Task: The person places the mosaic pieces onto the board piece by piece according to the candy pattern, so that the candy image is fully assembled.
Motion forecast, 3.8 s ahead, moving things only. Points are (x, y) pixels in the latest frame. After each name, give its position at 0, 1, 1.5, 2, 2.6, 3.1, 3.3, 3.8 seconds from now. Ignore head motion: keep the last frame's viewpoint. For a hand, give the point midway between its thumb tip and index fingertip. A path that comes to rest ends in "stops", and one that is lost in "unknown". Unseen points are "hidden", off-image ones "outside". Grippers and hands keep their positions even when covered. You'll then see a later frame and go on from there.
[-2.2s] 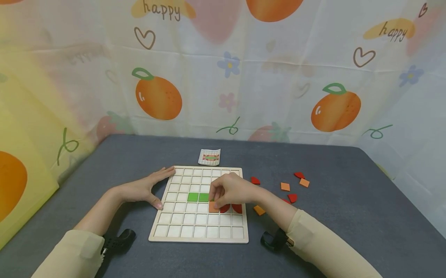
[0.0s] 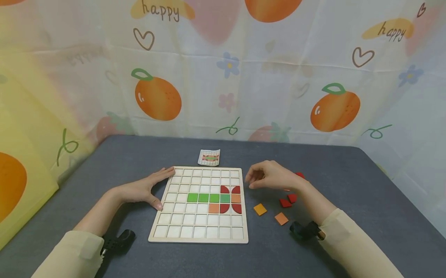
yellow-orange square tile: (260, 209) (259, 209) (259, 204) (257, 196) (236, 194) (218, 195) (212, 194) (203, 200)
right hand: (244, 186) (255, 206) (255, 203) (251, 194) (229, 193) (213, 193) (206, 191) (197, 196)

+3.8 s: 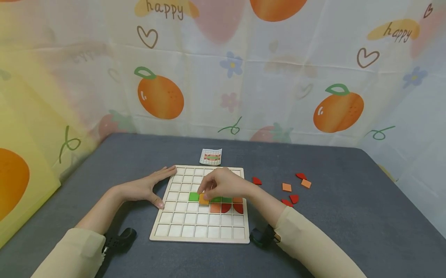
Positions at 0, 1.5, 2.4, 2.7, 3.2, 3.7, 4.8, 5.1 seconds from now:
orange square tile: (287, 188) (287, 188) (287, 188) (287, 188) (287, 187) (286, 187) (277, 179) (264, 177)
right hand: (198, 195) (199, 197) (236, 166) (256, 169) (278, 186) (280, 188) (270, 178) (257, 175)

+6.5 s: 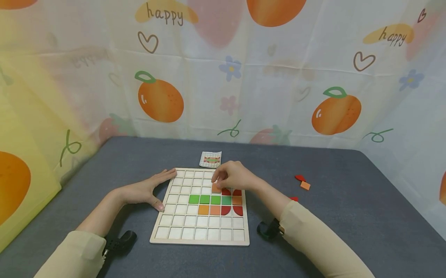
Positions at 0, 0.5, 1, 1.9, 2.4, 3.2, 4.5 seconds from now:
right hand: (211, 184) (211, 187) (211, 188) (221, 178) (251, 171) (296, 174) (303, 177)

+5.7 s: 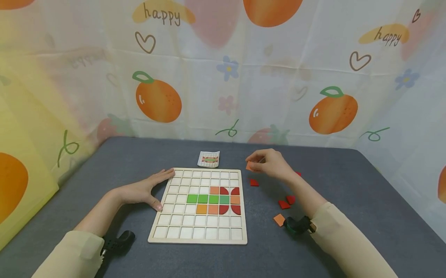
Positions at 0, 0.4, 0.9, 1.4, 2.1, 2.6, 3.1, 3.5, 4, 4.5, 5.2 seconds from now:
orange square tile: (250, 166) (226, 170) (206, 178) (204, 188) stops
right hand: (244, 163) (220, 168) (203, 176) (200, 184) (200, 188) (207, 176) (230, 169) (257, 166) (286, 170) (288, 174) (289, 173)

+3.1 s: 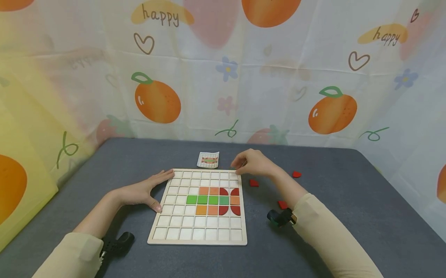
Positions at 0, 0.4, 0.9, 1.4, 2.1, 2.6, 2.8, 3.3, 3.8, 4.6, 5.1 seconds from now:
red quarter-circle tile: (296, 175) (296, 175) (296, 173) (296, 172) (296, 172) (293, 167) (289, 164) (263, 168) (233, 179) (201, 173) (194, 187)
right hand: (230, 170) (257, 166) (286, 170) (288, 174) (289, 174) (283, 169) (279, 167) (254, 170) (226, 175) (196, 171) (191, 184)

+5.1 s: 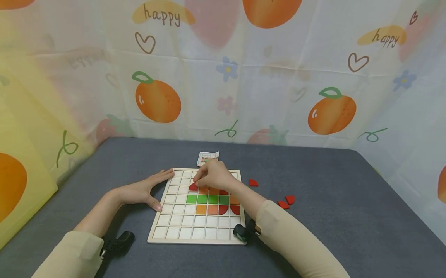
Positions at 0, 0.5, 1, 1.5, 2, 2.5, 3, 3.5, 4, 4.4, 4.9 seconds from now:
red quarter-circle tile: (253, 183) (253, 183) (253, 183) (253, 183) (253, 183) (253, 183) (252, 182) (252, 179) (252, 177) (247, 173) (220, 177)
right hand: (191, 183) (191, 186) (191, 187) (203, 172) (235, 172) (251, 179) (249, 181) (248, 181) (248, 179) (240, 175) (213, 178)

